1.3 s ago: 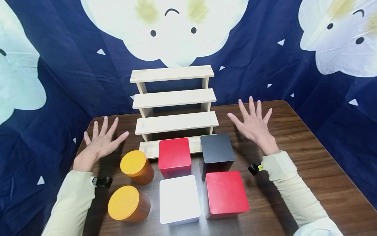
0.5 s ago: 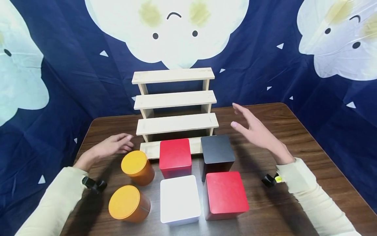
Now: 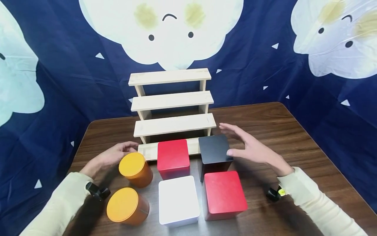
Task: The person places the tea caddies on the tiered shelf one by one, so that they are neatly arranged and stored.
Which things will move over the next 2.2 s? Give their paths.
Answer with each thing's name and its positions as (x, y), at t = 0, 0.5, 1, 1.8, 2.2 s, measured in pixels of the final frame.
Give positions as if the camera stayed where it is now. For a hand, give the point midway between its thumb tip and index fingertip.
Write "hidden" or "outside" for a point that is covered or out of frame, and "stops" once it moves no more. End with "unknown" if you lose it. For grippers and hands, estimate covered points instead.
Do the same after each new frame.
black rectangular tea caddy: (214, 156) (214, 156) (214, 156) (212, 133) (201, 105)
right hand: (219, 139) (216, 150) (216, 149) (215, 120) (203, 86)

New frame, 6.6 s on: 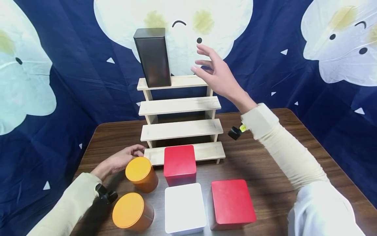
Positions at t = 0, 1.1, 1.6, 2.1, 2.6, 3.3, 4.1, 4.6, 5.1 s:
red rectangular tea caddy: (232, 205) (232, 205) (232, 205) (232, 205) (232, 205) (232, 205) (233, 194) (234, 178) (232, 165)
right hand: (190, 55) (232, 112) (245, 137) (240, 165) (239, 196) (237, 205) (241, 191) (242, 176) (240, 163)

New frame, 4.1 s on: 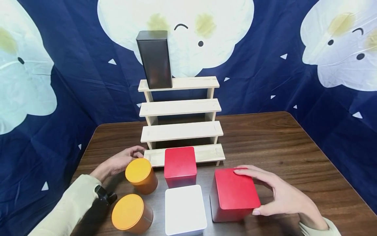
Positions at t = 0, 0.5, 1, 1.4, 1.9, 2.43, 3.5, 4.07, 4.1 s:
red rectangular tea caddy: (234, 195) (235, 180) (233, 166) (230, 160) (227, 145) (222, 132) (208, 94) (198, 75) (197, 74)
right hand: (242, 193) (242, 177) (241, 164) (237, 155) (234, 139) (228, 125) (213, 80) (203, 58) (202, 58)

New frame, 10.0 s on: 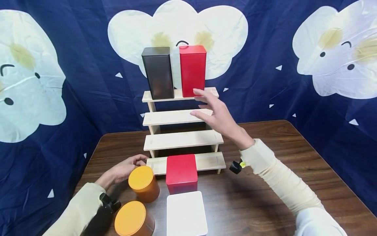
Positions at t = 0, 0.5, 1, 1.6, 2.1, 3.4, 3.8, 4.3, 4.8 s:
red rectangular tea caddy: (181, 174) (181, 174) (181, 174) (181, 174) (181, 175) (181, 171) (181, 167) (180, 156) (173, 142)
right hand: (188, 102) (185, 129) (182, 152) (184, 169) (183, 174) (184, 168) (184, 161) (184, 148) (176, 132)

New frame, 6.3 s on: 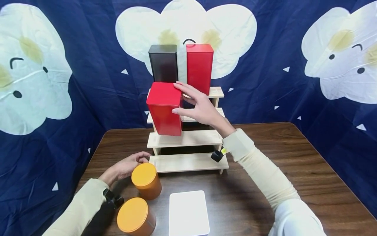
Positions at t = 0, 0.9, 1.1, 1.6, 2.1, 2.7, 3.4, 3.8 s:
red rectangular tea caddy: (165, 109) (165, 102) (165, 101) stops
right hand: (170, 96) (168, 85) (169, 84) (169, 84) (168, 84) (169, 83) (172, 88) (178, 97)

